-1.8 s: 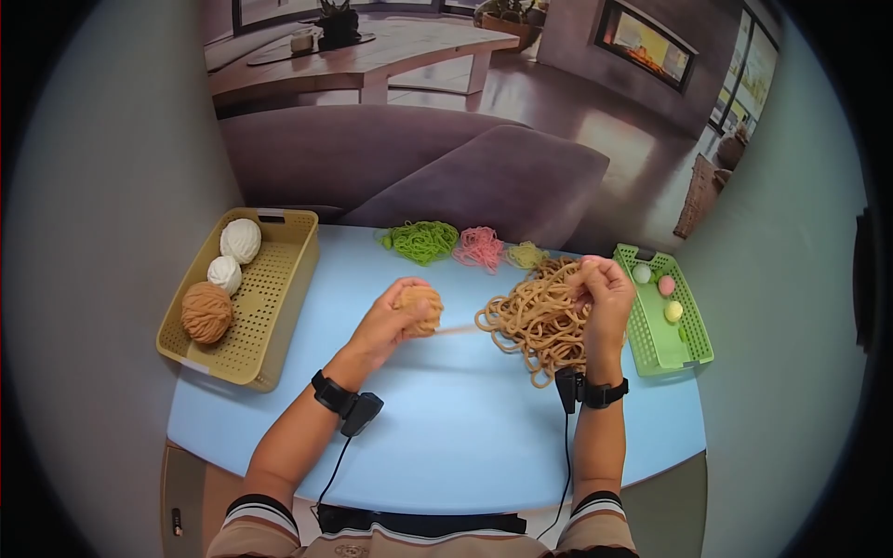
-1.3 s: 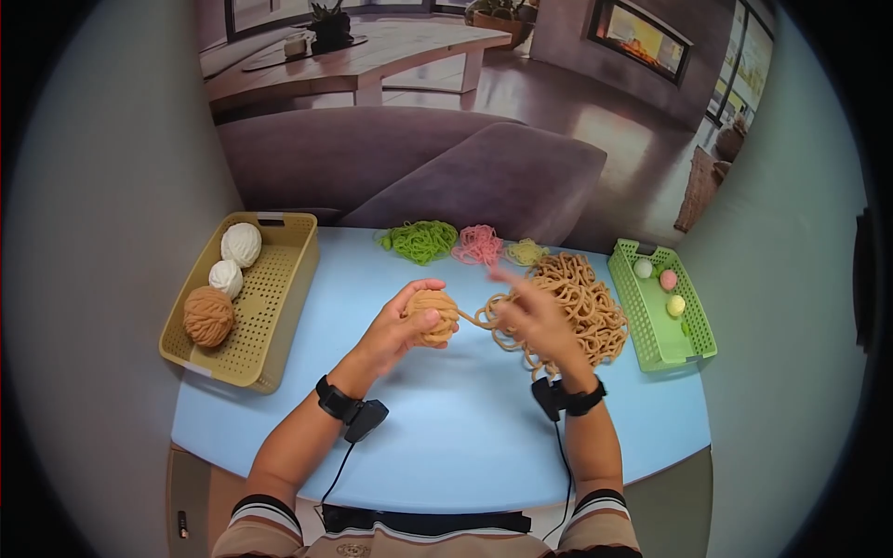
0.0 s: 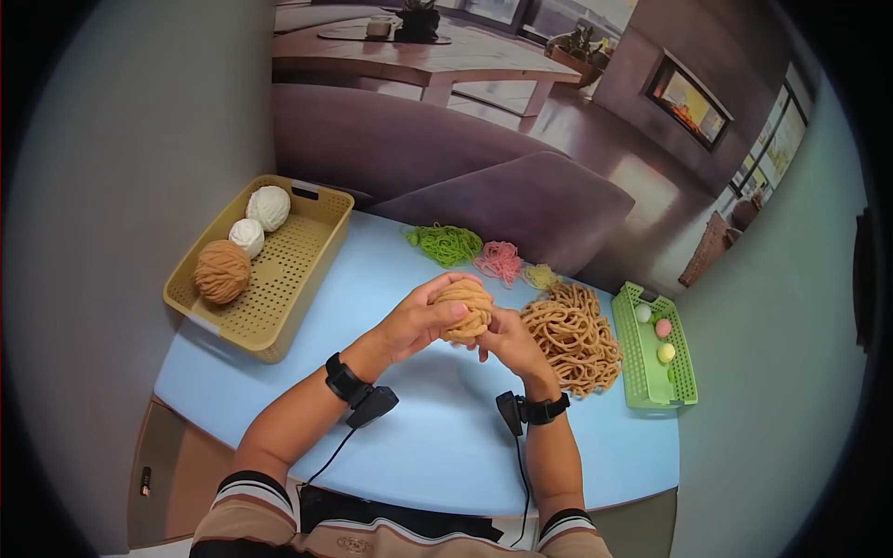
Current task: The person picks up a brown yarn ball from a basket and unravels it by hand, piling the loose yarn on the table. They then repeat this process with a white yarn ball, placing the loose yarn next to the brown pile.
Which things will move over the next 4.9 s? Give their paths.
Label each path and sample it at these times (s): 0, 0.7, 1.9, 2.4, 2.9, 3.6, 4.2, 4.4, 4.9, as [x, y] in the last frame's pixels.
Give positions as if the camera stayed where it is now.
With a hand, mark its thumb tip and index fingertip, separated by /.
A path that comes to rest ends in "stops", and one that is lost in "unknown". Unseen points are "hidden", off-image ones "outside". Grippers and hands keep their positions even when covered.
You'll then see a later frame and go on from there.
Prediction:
light brown yarn ball: [463, 310] [485, 362] [452, 292] [475, 325] [459, 298] [436, 287] [471, 305] [470, 322] [451, 289]
left hand: [462, 307]/[480, 285] [488, 383]/[509, 318] [451, 303]/[455, 270] [475, 329]/[480, 303] [460, 294]/[467, 280] [433, 280]/[437, 261] [470, 306]/[473, 281] [471, 326]/[482, 297] [445, 289]/[453, 266]
right hand: [468, 331]/[455, 315] [533, 296]/[529, 289] [599, 299]/[596, 292] [499, 324]/[487, 318] [580, 298]/[592, 279] [584, 296]/[578, 299] [477, 331]/[473, 332] [526, 302]/[516, 310] [592, 294]/[596, 281]

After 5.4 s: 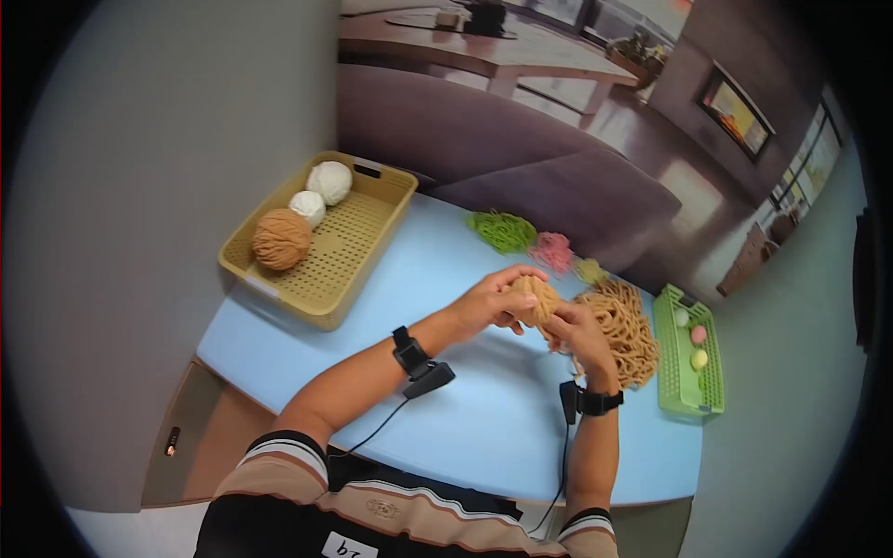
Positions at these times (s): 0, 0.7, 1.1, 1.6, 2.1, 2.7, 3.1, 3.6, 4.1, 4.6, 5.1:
light brown yarn ball: [533, 300] [534, 307] [506, 273] [535, 301] [536, 300] [509, 282] [524, 283] [515, 284] [494, 274] [508, 275] [506, 279]
left hand: [535, 297]/[545, 280] [538, 303]/[547, 287] [508, 261]/[512, 252] [540, 297]/[545, 281] [541, 302]/[546, 279] [517, 275]/[518, 262] [527, 277]/[535, 263] [512, 264]/[519, 263] [497, 258]/[500, 252] [518, 267]/[515, 252] [514, 269]/[515, 261]
right hand: [544, 316]/[539, 328] [549, 310]/[546, 314] [631, 293]/[627, 296] [543, 316]/[529, 304] [543, 324]/[531, 324] [643, 283]/[632, 283] [564, 300]/[571, 270] [552, 303]/[544, 313] [681, 304]/[680, 296] [543, 302]/[540, 290] [637, 311]/[644, 289]

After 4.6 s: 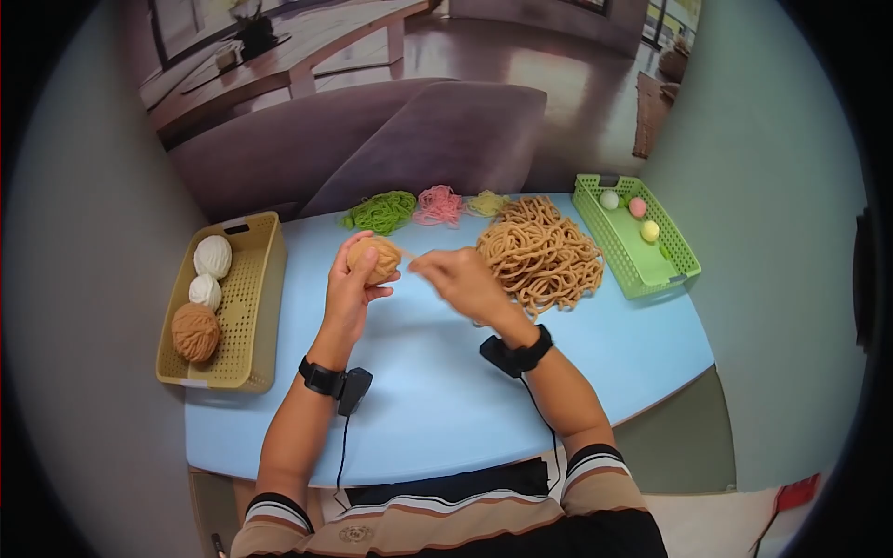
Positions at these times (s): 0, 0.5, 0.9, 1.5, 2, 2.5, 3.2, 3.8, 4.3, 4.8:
light brown yarn ball: [374, 261] [377, 265] [403, 290] [389, 275] [400, 285] [380, 314] [391, 323] [398, 326] [369, 311] [374, 306]
left hand: [375, 250]/[374, 235] [375, 253]/[380, 243] [393, 284]/[410, 263] [396, 270]/[400, 251] [413, 286]/[416, 271] [381, 300]/[393, 302] [386, 305]/[405, 314] [403, 329]/[406, 308] [373, 308]/[371, 293] [380, 310]/[374, 284]
right hand: [420, 268]/[414, 257] [542, 222]/[539, 195] [424, 284]/[405, 263] [512, 193]/[497, 190] [538, 203]/[537, 188] [420, 319]/[404, 290] [421, 327]/[407, 303] [466, 270]/[465, 270] [507, 249]/[512, 233] [410, 342]/[406, 327]

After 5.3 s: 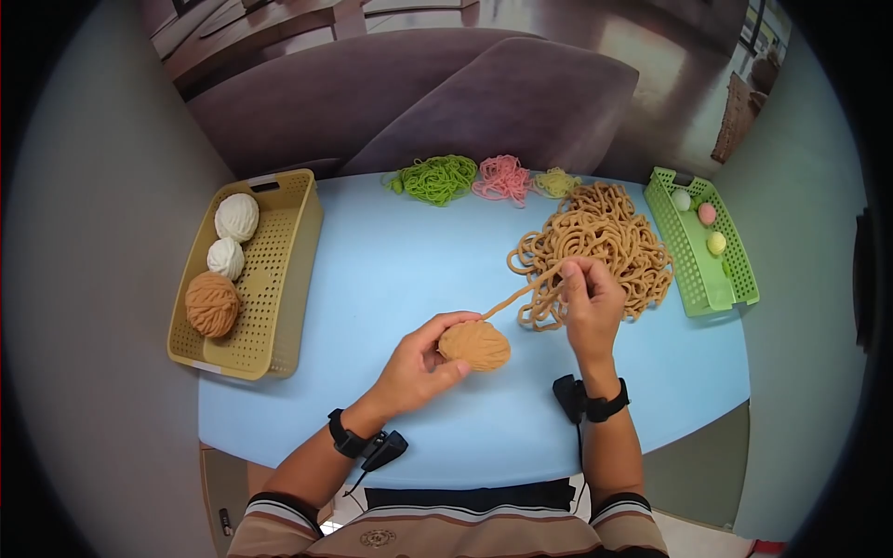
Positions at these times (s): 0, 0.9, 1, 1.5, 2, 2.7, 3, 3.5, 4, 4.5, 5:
light brown yarn ball: [473, 346] [433, 311] [423, 306] [453, 330] [442, 323] [461, 345] [432, 312] [435, 321] [428, 315] [443, 303] [469, 309]
left hand: [470, 368]/[475, 316] [425, 318]/[428, 281] [424, 311]/[426, 277] [453, 340]/[459, 300] [434, 326]/[446, 294] [466, 356]/[472, 312] [426, 324]/[434, 283] [442, 330]/[441, 292] [433, 322]/[434, 287] [444, 310]/[447, 268] [488, 324]/[485, 281]
right hand: [564, 264]/[559, 266] [458, 351]/[451, 345] [471, 340]/[461, 341] [548, 280]/[549, 245] [463, 353]/[453, 293] [567, 262]/[557, 263] [555, 270]/[559, 243] [485, 310]/[479, 307] [587, 253]/[592, 230] [489, 328]/[474, 318] [584, 258]/[575, 247]

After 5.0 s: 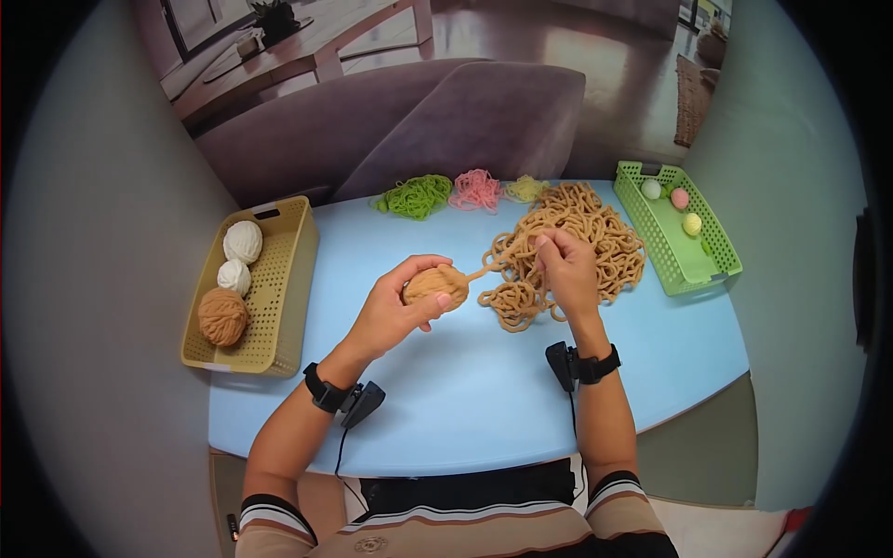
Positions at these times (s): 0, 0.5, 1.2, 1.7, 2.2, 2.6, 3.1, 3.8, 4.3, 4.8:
light brown yarn ball: [435, 289] [426, 284] [417, 272] [436, 273] [414, 246] [427, 277] [413, 260] [424, 275] [394, 253] [414, 258]
left hand: [450, 297]/[449, 266] [433, 283]/[433, 256] [438, 280]/[429, 258] [448, 291]/[446, 240] [421, 248]/[416, 223] [444, 292]/[439, 248] [423, 275]/[424, 233] [442, 285]/[433, 259] [415, 252]/[403, 234] [429, 267]/[421, 241]
right hand: [539, 241]/[532, 234] [478, 283]/[468, 284] [438, 279]/[446, 281] [489, 223]/[490, 228] [436, 270]/[443, 233] [456, 251]/[452, 245] [523, 208]/[520, 205] [451, 271]/[447, 264] [512, 213]/[512, 217] [445, 275]/[436, 248]

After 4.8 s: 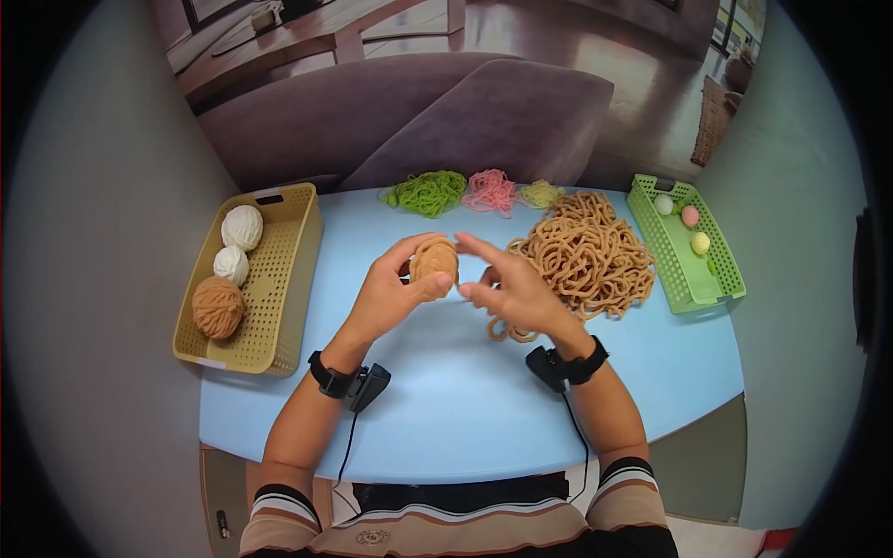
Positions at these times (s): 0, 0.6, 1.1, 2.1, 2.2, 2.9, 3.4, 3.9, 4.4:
light brown yarn ball: [434, 264] [430, 268] [423, 258] [416, 265] [409, 260] [430, 276] [397, 246] [410, 260] [426, 268]
left hand: [451, 275]/[441, 245] [438, 280]/[435, 242] [422, 273]/[426, 237] [435, 275]/[426, 249] [423, 260]/[417, 241] [443, 288]/[452, 249] [393, 242]/[403, 213] [425, 256]/[416, 234] [441, 265]/[436, 239]
right hand: [466, 284]/[457, 254] [535, 226]/[529, 227] [551, 241]/[547, 228] [540, 238]/[533, 236] [558, 233]/[551, 230] [493, 266]/[477, 262] [597, 205]/[584, 201] [618, 211]/[607, 204] [433, 306]/[434, 274]

